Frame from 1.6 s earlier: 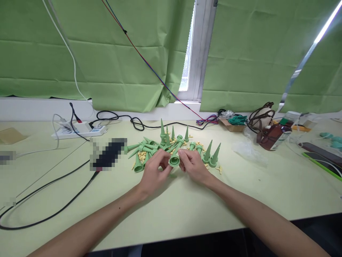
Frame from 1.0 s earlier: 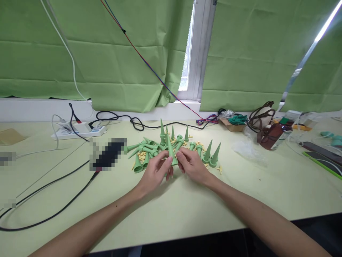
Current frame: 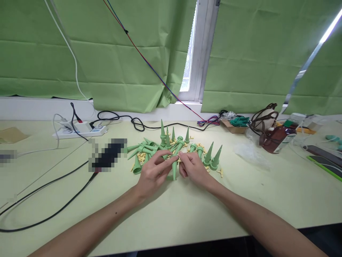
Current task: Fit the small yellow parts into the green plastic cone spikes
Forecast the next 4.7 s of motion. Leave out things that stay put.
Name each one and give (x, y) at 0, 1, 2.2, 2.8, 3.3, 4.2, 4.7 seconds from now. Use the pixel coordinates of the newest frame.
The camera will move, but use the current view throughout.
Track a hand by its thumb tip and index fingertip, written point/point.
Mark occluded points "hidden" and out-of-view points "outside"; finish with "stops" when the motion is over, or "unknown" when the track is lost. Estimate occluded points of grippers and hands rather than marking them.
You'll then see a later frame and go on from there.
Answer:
green plastic cone spike: (175, 168) (174, 162) (169, 159) (170, 164) stops
small yellow plastic part: (178, 161) (177, 161) (174, 163) (172, 170) stops
left hand: (168, 163)/(178, 159) (173, 166)/(178, 162) (172, 154)/(171, 164) (173, 156)/(171, 172) (173, 157)/(171, 172) (174, 157)/(170, 171) (172, 155)/(172, 167)
right hand: (178, 152)/(186, 175) (177, 153)/(183, 166) (171, 165)/(181, 170) (171, 171)/(178, 174) (171, 171)/(178, 175) (169, 170)/(178, 175) (169, 169)/(179, 177)

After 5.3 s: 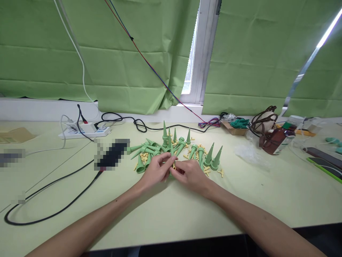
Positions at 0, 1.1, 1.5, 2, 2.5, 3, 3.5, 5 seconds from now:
left hand: (177, 157)/(175, 166) (175, 155)/(171, 162) (177, 162)/(175, 164) (174, 162)/(171, 166) (174, 162)/(173, 157) (186, 185)/(178, 193) (186, 187)/(177, 195) (170, 156)/(170, 162)
right hand: (173, 168)/(182, 177) (173, 165)/(186, 172) (186, 146)/(187, 152) (186, 153)/(183, 155) (188, 153)/(182, 153) (185, 158)/(172, 157) (183, 159)/(172, 160) (178, 156)/(173, 154)

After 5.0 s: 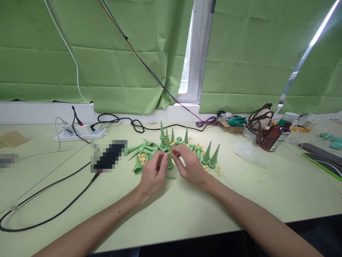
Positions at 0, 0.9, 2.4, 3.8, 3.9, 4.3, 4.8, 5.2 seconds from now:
green plastic cone spike: (170, 162) (170, 162) (168, 161) (163, 158) stops
right hand: (175, 156)/(170, 155) (177, 153)/(175, 154) (184, 147)/(181, 152) (176, 156)/(172, 157) (175, 157)/(172, 157) (175, 157)/(171, 158) (174, 156)/(175, 161) (175, 155)/(177, 160)

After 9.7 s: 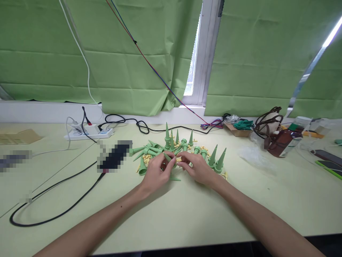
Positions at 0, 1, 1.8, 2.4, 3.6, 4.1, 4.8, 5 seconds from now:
green plastic cone spike: (169, 159) (168, 158) (171, 161) (171, 165) (173, 168) stops
left hand: (175, 160)/(175, 161) (173, 158)/(174, 160) (176, 163)/(179, 162) (177, 164)/(181, 163) (177, 167)/(180, 167) (177, 168)/(179, 171) stops
right hand: (179, 163)/(176, 161) (177, 164)/(176, 159) (180, 160)/(184, 167) (181, 157)/(187, 168) stops

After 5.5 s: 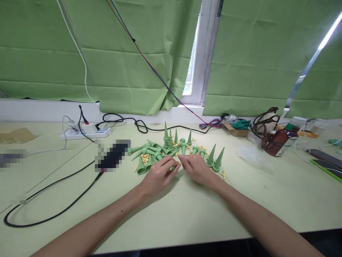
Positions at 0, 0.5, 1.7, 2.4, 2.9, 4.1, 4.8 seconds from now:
right hand: (179, 156)/(187, 169) (180, 157)/(177, 162) (180, 157)/(188, 166) (179, 157)/(188, 167) (178, 156)/(186, 167) (179, 156)/(186, 167) (180, 157)/(180, 162)

